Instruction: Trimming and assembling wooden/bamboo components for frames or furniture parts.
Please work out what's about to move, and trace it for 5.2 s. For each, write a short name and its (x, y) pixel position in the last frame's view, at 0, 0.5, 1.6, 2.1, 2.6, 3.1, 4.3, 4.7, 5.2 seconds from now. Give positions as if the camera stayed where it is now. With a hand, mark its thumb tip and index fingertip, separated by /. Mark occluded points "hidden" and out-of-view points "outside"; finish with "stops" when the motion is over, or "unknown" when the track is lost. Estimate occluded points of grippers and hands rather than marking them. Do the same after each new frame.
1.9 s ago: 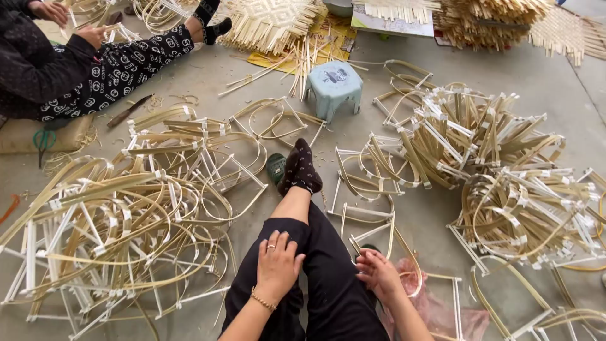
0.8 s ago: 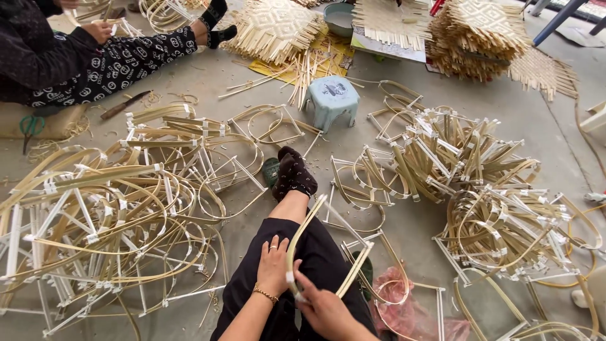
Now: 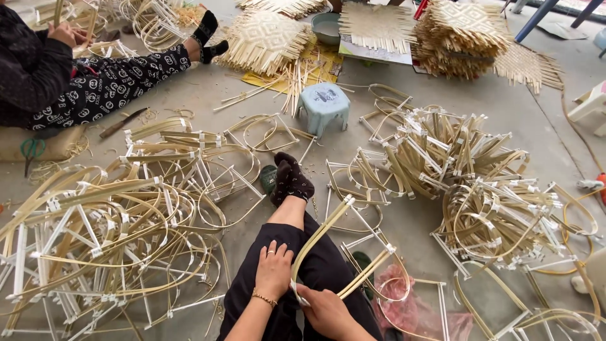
U-shaped bamboo frame with white crossbar: (341, 249) (338, 247) (332, 247) (331, 240) (328, 242) (309, 257) (349, 250) (345, 245) (333, 263)
left hand: (288, 263)/(288, 255) (287, 263)/(287, 253) (288, 250)/(292, 253) (288, 255)/(289, 248) (283, 256)/(285, 249) (289, 255)/(286, 263) (295, 269)/(289, 257) (295, 266)/(289, 256) (291, 261)/(293, 259)
right hand: (304, 309)/(295, 288) (301, 306)/(295, 289) (306, 312)/(297, 302) (316, 310)/(309, 291) (348, 278)/(335, 268) (330, 310)/(326, 315) (361, 275)/(361, 264) (359, 278)/(356, 268) (359, 315)/(361, 313)

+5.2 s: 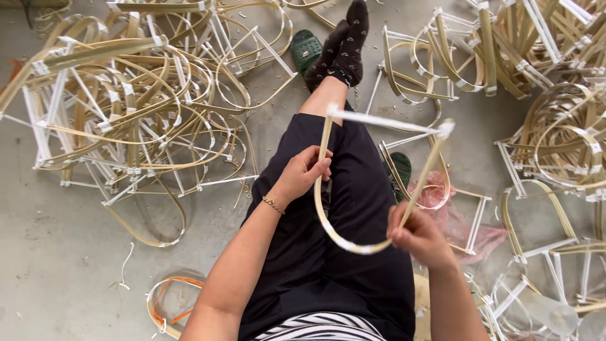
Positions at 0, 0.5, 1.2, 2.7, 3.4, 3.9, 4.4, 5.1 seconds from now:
U-shaped bamboo frame with white crossbar: (377, 173) (375, 201) (226, 192) (249, 205) (255, 224) (283, 273) (295, 297) (294, 304)
red-handled pruning shears: hidden hidden (402, 179) (400, 202) (417, 227) (470, 220) (424, 215) (383, 241)
left hand: (329, 162)/(331, 159) (324, 156)/(319, 151) (290, 146)/(299, 147) (289, 157)/(297, 160) (302, 166)/(316, 167) (325, 197)/(337, 191) (336, 214)/(348, 211) (333, 221)/(346, 215)
right hand: (394, 232)/(397, 230) (411, 229)/(406, 208) (416, 197)/(416, 192) (396, 223)/(404, 209) (421, 269)/(414, 259) (447, 254)/(469, 223) (412, 261)/(400, 238) (391, 285)/(374, 241)

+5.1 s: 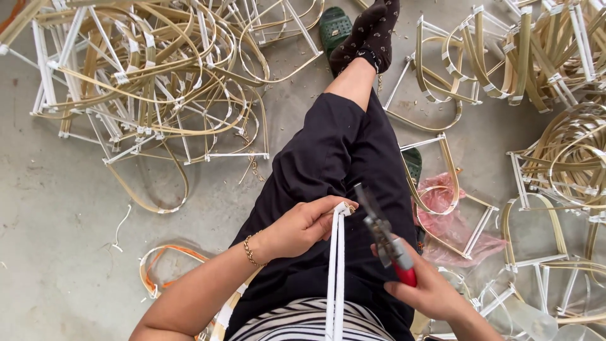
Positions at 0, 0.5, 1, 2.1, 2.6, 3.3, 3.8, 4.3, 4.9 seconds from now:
U-shaped bamboo frame with white crossbar: (289, 298) (299, 293) (299, 288) (284, 269) (309, 221) (294, 289) (295, 289) (298, 289) (289, 272)
red-handled pruning shears: (386, 242) (380, 246) (380, 244) (368, 225) (424, 174) (420, 240) (409, 236) (390, 246) (378, 223)
left hand: (339, 217)/(353, 212) (339, 213)/(351, 210) (342, 212)/(353, 211) (329, 204)/(341, 206) (290, 205)/(309, 168) (348, 207)/(353, 214) (343, 204)/(356, 197) (341, 207)/(351, 205) (338, 201)/(344, 203)
right hand: (389, 287)/(377, 240) (384, 291)/(376, 229) (387, 290)/(375, 225) (370, 256)/(368, 220) (380, 212)/(385, 179) (399, 283)/(389, 253) (397, 281)/(392, 225) (390, 291)/(378, 225) (373, 257)/(370, 227)

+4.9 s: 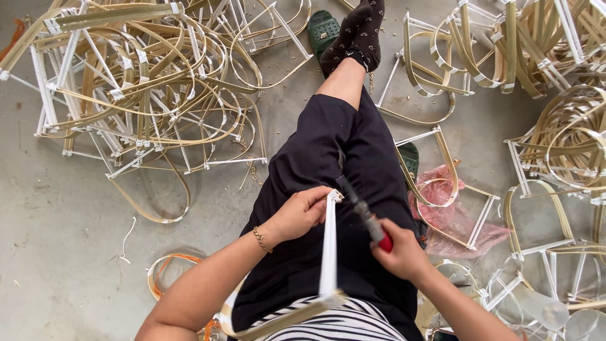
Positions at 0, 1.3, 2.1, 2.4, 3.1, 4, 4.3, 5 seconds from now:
U-shaped bamboo frame with white crossbar: (428, 166) (423, 176) (442, 156) (422, 161) (435, 158) (360, 194) (372, 199) (318, 240)
red-handled pruning shears: (367, 218) (338, 277) stops
left hand: (332, 201)/(339, 203) (335, 160)/(330, 135) (361, 165)/(367, 150) (348, 155)/(358, 145) (355, 206)/(353, 169) (302, 136)/(303, 110) (320, 157)/(340, 128) (353, 228)/(376, 202)
right hand: (372, 255)/(367, 226) (395, 182)/(405, 173) (467, 216)/(453, 216) (440, 235)/(422, 229) (441, 187)/(441, 162) (387, 250)/(386, 231) (404, 220)/(396, 195) (405, 214)/(384, 230)

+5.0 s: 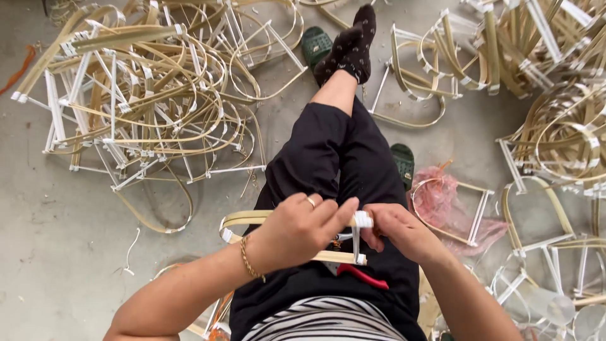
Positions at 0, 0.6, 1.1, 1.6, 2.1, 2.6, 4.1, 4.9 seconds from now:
U-shaped bamboo frame with white crossbar: (298, 237) (299, 247) (297, 234) (300, 224) (253, 264) (297, 289) (294, 293) (276, 278)
red-handled pruning shears: (346, 268) (346, 268) (346, 268) (346, 268) (364, 241) (395, 225) (370, 242) (367, 213)
left hand: (334, 226)/(353, 199) (352, 276)/(353, 253) (352, 255)/(348, 239) (293, 183)/(300, 159) (301, 190)/(316, 175) (324, 213)/(341, 203) (326, 219)/(337, 208) (314, 207)/(328, 197)
right hand: (384, 211)/(366, 229) (371, 265)/(385, 289) (370, 247)/(370, 270) (358, 274)/(364, 228) (387, 259)/(386, 234) (392, 264)/(387, 229) (382, 282)/(365, 219) (362, 234)/(366, 215)

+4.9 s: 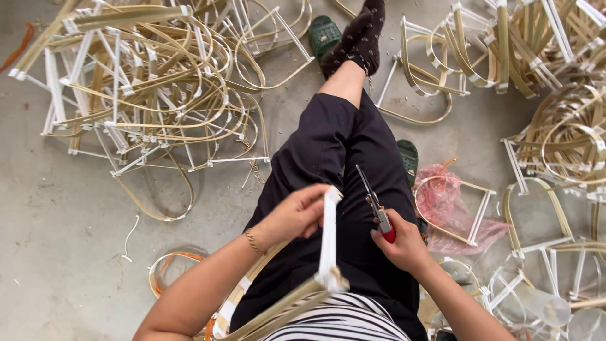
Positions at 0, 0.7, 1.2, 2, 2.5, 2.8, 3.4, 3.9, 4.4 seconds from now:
red-handled pruning shears: (379, 213) (360, 236) stops
bundle of bamboo frames: (563, 137) (563, 137) (563, 137) (551, 129) (526, 161) stops
U-shaped bamboo frame with white crossbar: hidden hidden hidden hidden (414, 98) (420, 100) (427, 140) (382, 161) (378, 169)
left hand: (326, 204)/(340, 195) (289, 142)/(279, 111) (325, 150)/(321, 127) (324, 146)/(318, 127) (324, 145)/(317, 126) (327, 150)/(320, 130) (363, 167)/(367, 151) (339, 162)/(342, 160) (321, 125)/(319, 108)
right hand: (372, 234)/(377, 215) (400, 198)/(404, 185) (467, 160)/(481, 152) (459, 128)/(474, 112) (421, 145)/(450, 136) (439, 139)/(440, 137) (434, 166)/(433, 154) (393, 230)/(391, 215) (390, 227)/(387, 205)

